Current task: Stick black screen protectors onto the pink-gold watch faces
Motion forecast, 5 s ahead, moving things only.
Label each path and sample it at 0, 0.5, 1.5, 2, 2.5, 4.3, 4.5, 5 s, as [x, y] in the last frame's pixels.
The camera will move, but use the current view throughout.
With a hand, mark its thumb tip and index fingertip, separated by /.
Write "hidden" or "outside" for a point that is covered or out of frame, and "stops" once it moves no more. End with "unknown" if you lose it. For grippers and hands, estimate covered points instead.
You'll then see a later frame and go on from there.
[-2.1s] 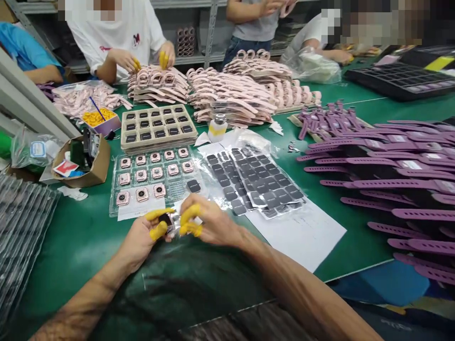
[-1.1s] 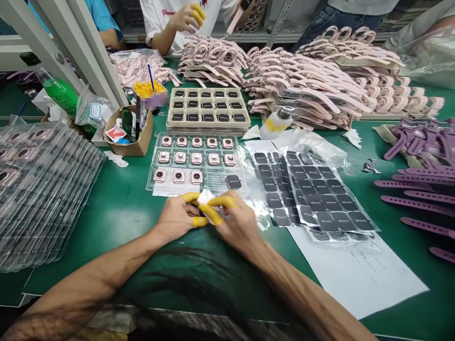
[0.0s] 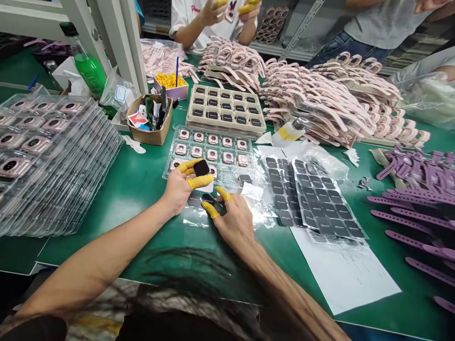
pink-gold watch face: [201, 169] [201, 168] [221, 199] [221, 199] [219, 194] [230, 171] stops
pink-gold watch face: [212, 171] [212, 171] [212, 171] [212, 171] [212, 171] [223, 204] [219, 199] [219, 198]
white wiping cloth: [252, 191] [252, 191] [252, 191] [252, 191] [252, 191] [252, 191] [252, 191] [216, 207]
black screen protector: [208, 199] [208, 199] [222, 198] [222, 198] [218, 194] [230, 171] stops
left hand: [216, 181]/[203, 163] [217, 181]/[201, 162] [223, 211]/[223, 191] [223, 211]/[223, 192] [224, 209]/[221, 189] [233, 227]/[225, 199] [226, 218]/[219, 193] [224, 217]/[221, 195]
right hand: [207, 204]/[213, 190] [214, 206]/[208, 203] [225, 198]/[229, 196] [222, 197]/[227, 195] [221, 209]/[218, 193] [235, 207]/[234, 212] [240, 209]/[239, 213] [230, 204]/[227, 204]

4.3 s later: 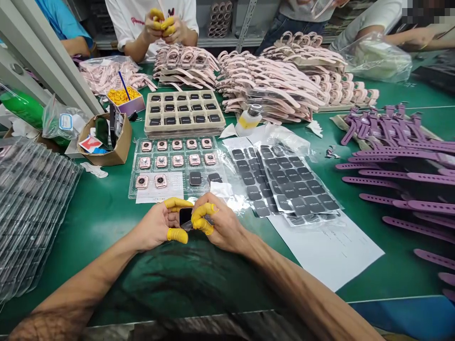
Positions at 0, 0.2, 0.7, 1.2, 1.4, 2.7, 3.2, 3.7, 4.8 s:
pink-gold watch face: [186, 217] [185, 210] [187, 209] [184, 207] [152, 183] hidden hidden [178, 202] [184, 208]
white wiping cloth: [222, 190] [222, 190] [183, 220] [210, 195] [212, 190] stops
black screen protector: [155, 222] [155, 222] [155, 222] [155, 222] [155, 222] hidden hidden [183, 203] [179, 210]
left hand: [196, 240]/[192, 209] [194, 230]/[187, 202] [193, 228]/[189, 204] [193, 227]/[181, 199] [166, 197]/[152, 177] unknown
right hand: [196, 217]/[196, 223] [206, 216]/[208, 219] [196, 214]/[192, 214] [214, 196]/[214, 194] [169, 220]/[174, 202] unknown

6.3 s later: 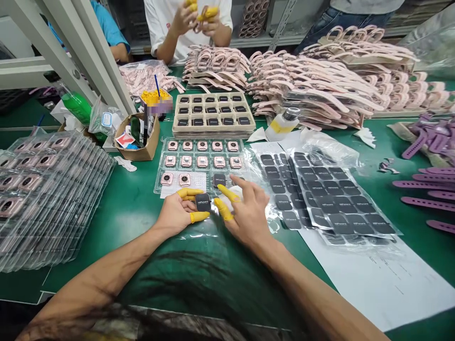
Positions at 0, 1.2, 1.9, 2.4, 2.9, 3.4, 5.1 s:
pink-gold watch face: [203, 202] [198, 177] [202, 181] stops
pink-gold watch face: [184, 179] [184, 179] hidden hidden [209, 208] [207, 210] [218, 221]
black screen protector: [203, 202] [198, 177] [202, 181] stops
left hand: [211, 222]/[202, 195] [203, 191]/[198, 173] [197, 168]/[197, 169] unknown
right hand: [218, 203]/[215, 191] [191, 232]/[191, 228] [197, 230]/[211, 239] [197, 230]/[209, 237] [216, 210]/[215, 197] [223, 214]/[219, 216] [317, 169]/[345, 166]

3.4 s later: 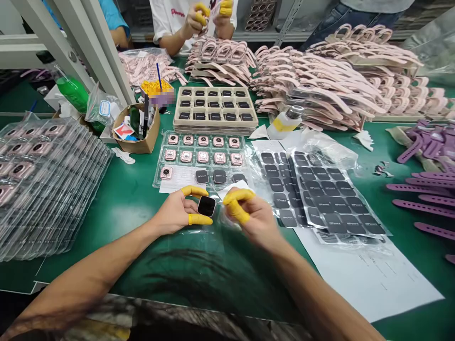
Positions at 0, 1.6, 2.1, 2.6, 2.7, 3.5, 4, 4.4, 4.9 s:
pink-gold watch face: [206, 206] [216, 216] [236, 223] [186, 181] [176, 178] [205, 203] [208, 207] stops
clear sheet of black screen protectors: [336, 196] [333, 190] [352, 197] [386, 208] [287, 212] [178, 235] stops
black screen protector: hidden hidden hidden hidden hidden [209, 256] [227, 248] [212, 210] [210, 209]
left hand: [214, 224]/[205, 197] [216, 225]/[216, 209] [235, 231]/[239, 218] [196, 193]/[180, 174] [190, 185]/[168, 167] [212, 224]/[205, 195] [213, 224]/[210, 199] [214, 225]/[212, 202] [214, 224]/[213, 202]
right hand: [222, 210]/[219, 212] [317, 169]/[344, 167] unknown

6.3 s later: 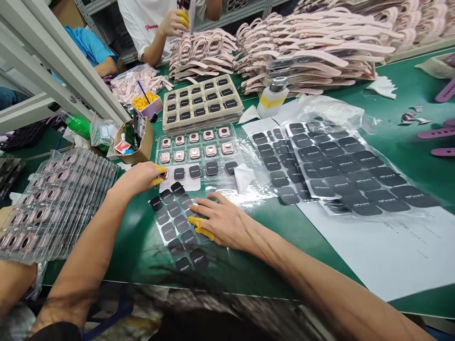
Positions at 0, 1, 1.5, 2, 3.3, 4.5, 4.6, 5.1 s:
pink-gold watch face: [163, 175] [192, 193] [195, 199] stops
black screen protector: [198, 258] [198, 258] [198, 258] [198, 258] hidden hidden [215, 226] [217, 189]
left hand: [161, 179]/[165, 176] [203, 212]/[198, 185] [204, 216]/[206, 194] [205, 212]/[206, 189] stops
right hand: [201, 227]/[191, 223] [214, 206]/[216, 197] [205, 197]/[198, 200] [207, 260]/[190, 244] [207, 212]/[214, 216] unknown

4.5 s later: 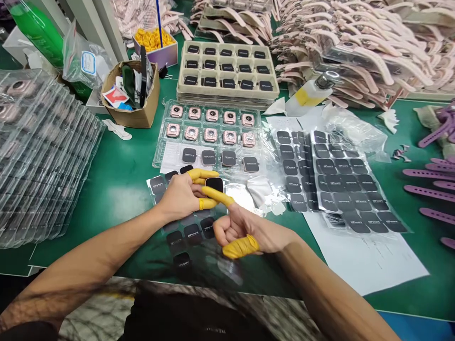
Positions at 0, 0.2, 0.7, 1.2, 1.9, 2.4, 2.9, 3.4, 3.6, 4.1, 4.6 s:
pink-gold watch face: [214, 186] [214, 187] [215, 188] [218, 193] [218, 193] [216, 188] [199, 151] [169, 148] stops
pink-gold watch face: [173, 131] [173, 131] [173, 131] [173, 131] [173, 131] [173, 131] [173, 131] [173, 131] [173, 127] [208, 155] [220, 193]
black screen protector: hidden [236, 227] [250, 185] [219, 193] [218, 193] [216, 188] [198, 151] [168, 148] stops
left hand: [224, 210]/[219, 179] [224, 209]/[217, 179] [220, 207]/[219, 178] [217, 207]/[222, 185] [215, 208]/[222, 186] [220, 208]/[221, 181] [208, 167]/[197, 144] [165, 135]/[163, 133] [167, 132]/[171, 128] [205, 146]/[198, 147] [234, 198]/[220, 184]

